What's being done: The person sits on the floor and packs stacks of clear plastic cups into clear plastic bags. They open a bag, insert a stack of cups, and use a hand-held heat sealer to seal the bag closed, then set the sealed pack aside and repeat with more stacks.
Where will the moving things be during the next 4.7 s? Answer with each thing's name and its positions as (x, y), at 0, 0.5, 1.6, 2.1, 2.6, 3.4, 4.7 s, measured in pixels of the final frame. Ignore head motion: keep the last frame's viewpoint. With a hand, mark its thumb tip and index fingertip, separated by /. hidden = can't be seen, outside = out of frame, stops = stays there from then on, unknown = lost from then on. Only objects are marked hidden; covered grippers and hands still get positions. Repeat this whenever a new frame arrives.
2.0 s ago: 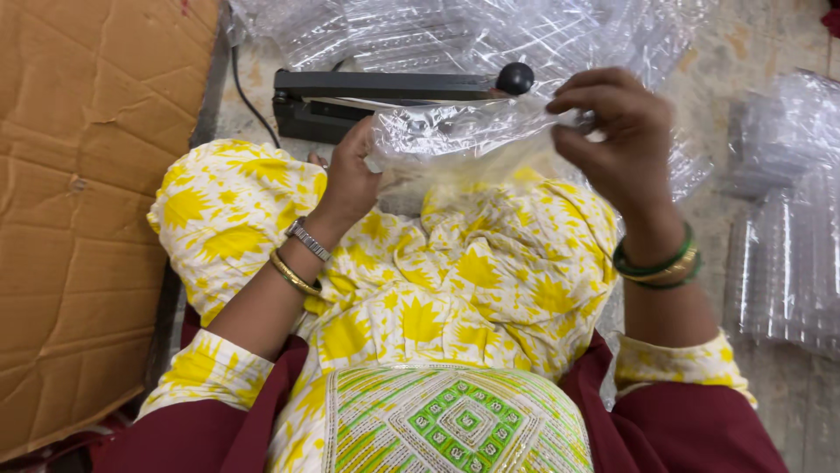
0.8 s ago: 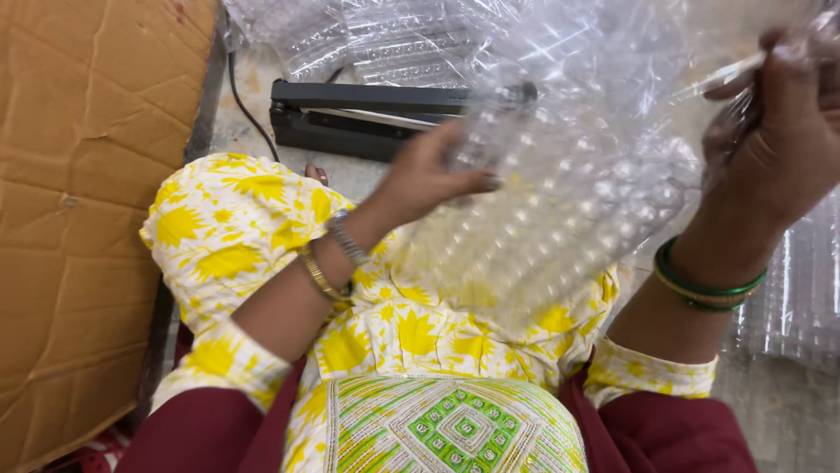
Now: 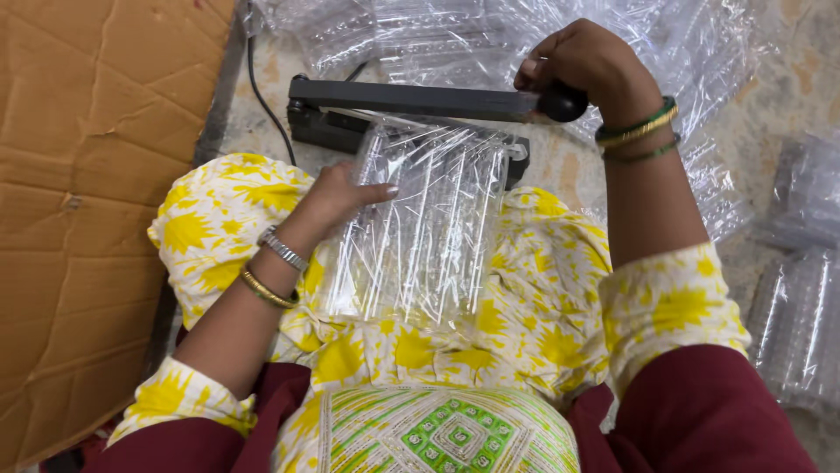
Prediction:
clear bag of plastic cups: (420, 223) (417, 233) (416, 242) (418, 222) hidden hidden hidden
clear bag of plastic cups: (702, 197) (702, 197) (702, 197) (702, 197) (702, 197) (675, 211) (533, 208)
left hand: (393, 193)/(385, 187) (397, 196)/(362, 179) (397, 191)/(360, 155) (395, 184)/(356, 139) (269, 129)/(286, 123) (325, 144)/(330, 136) (482, 226)/(490, 204)
right hand: (529, 65)/(526, 74) (517, 99)/(519, 115) (508, 90)/(527, 111) (495, 149)/(557, 149) unknown

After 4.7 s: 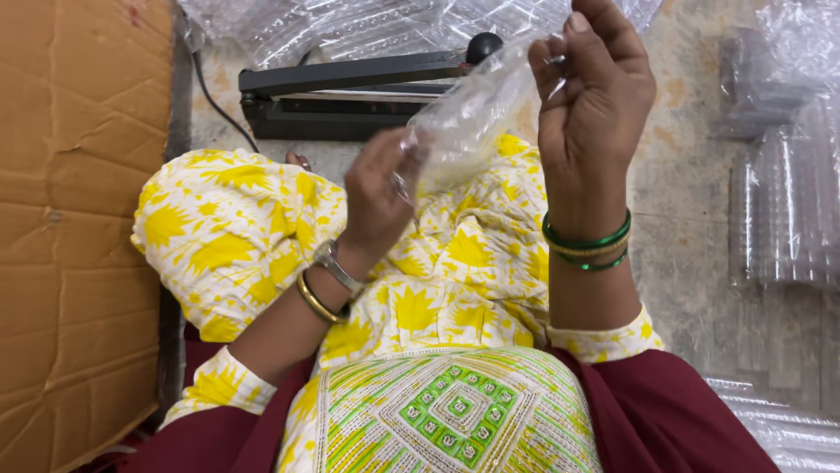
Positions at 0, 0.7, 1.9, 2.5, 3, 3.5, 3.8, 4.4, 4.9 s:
black heat sealer: (361, 97) (361, 97) (361, 97) (361, 97) (361, 97) (361, 97) (348, 81) (353, 105) (354, 107)
clear bag of plastic cups: (470, 121) (501, 197) (405, 137) (332, 133) (523, 190) (416, 185) (375, 190) (376, 198) (371, 178)
left hand: (429, 149)/(427, 123) (456, 136)/(472, 115) (319, 68)/(323, 63) (214, 58)/(210, 27) (490, 168)/(467, 152) (383, 177)/(345, 177) (340, 185)/(286, 161) (335, 160)/(283, 131) (344, 156)/(303, 124)
right hand: (582, 21)/(597, 2) (657, 195)/(656, 175) (522, 51)/(516, 55) (398, 102)/(410, 90) (629, 65)/(638, 68) (448, 39)/(453, 47) (414, 36)/(425, 31) (412, 56)/(429, 67) (403, 58)/(431, 73)

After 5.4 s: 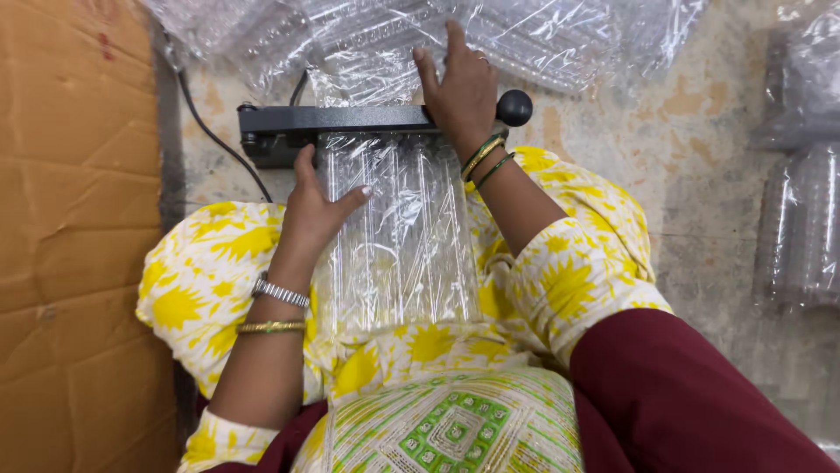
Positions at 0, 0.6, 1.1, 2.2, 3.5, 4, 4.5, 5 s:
stack of clear bagged cup packs: outside outside outside outside (806, 456) (745, 234) (763, 176) (799, 172)
left hand: (362, 195)/(310, 151) (331, 194)/(321, 166) (280, 175)/(286, 167) outside (695, 326)/(648, 296) (645, 146)/(658, 158) (624, 144)/(621, 151) (608, 199)/(601, 168)
right hand: (416, 63)/(451, 30) (433, 212)/(455, 126) outside outside (791, 438)/(773, 392) (761, 275)/(737, 243) (814, 215)/(789, 174) (672, 239)/(715, 225)

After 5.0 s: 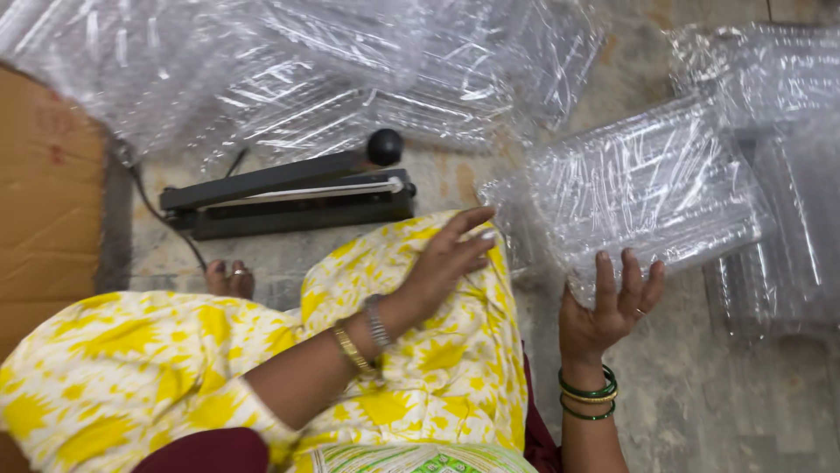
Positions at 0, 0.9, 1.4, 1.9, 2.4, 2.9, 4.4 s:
stack of clear bagged cup packs: (643, 197) (620, 202) stops
clear bag of plastic cups: (643, 184) (291, 259) (297, 247) (265, 239) (245, 270) (282, 294) (316, 286)
left hand: (482, 239)/(485, 212) (264, 284)/(223, 237) (274, 276)/(238, 230) (191, 231)/(176, 219) (118, 218)/(143, 235) (202, 292)/(181, 265) (260, 284)/(241, 271)
right hand: (574, 273)/(597, 255) (363, 230)/(345, 197) (369, 267)/(357, 179) (343, 190)/(331, 186) (295, 234)/(303, 178) (368, 119)/(379, 158) (342, 144)/(361, 150)

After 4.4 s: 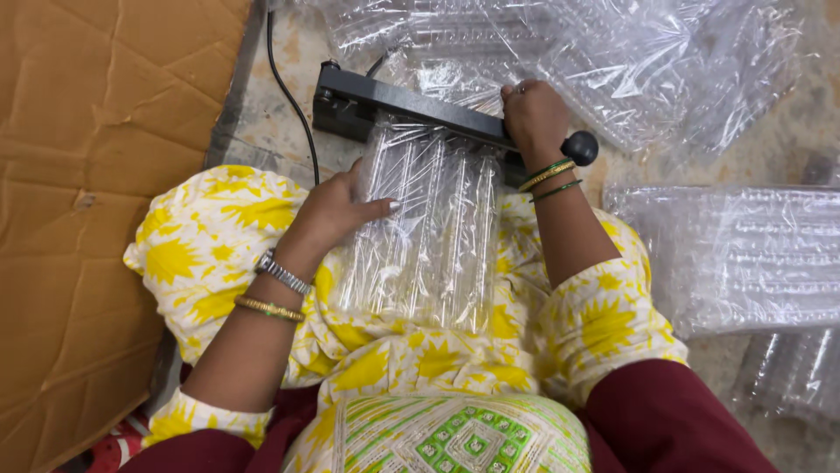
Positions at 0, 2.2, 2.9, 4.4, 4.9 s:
black heat sealer: (427, 116) (445, 118) stops
clear bag of plastic cups: hidden hidden (770, 256) (446, 195) (603, 304)
left hand: (390, 205)/(364, 181) (339, 153)/(343, 146) (370, 173)/(370, 160) (395, 135)/(367, 114) (574, 249)/(566, 211)
right hand: (507, 83)/(518, 97) outside (681, 291)/(718, 277) (523, 153)/(521, 151) outside

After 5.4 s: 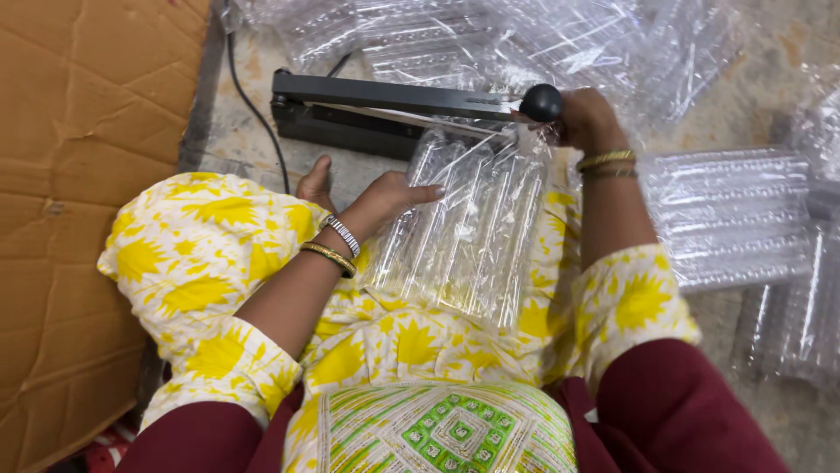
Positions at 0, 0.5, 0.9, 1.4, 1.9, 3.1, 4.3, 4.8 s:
clear bag of plastic cups: (459, 223) (380, 216) (384, 221) (383, 217) (389, 217) hidden hidden hidden
left hand: (438, 194)/(424, 210) (350, 203)/(318, 196) (344, 170)/(307, 152) (351, 176)/(313, 144) (353, 168)/(311, 131) (286, 152)/(289, 153) (377, 177)/(360, 139) (349, 135)/(343, 123)
right hand: (543, 127)/(548, 120) (440, 66)/(447, 78) (432, 72)/(457, 79) (434, 70)/(471, 67) (431, 51)/(466, 13) unknown

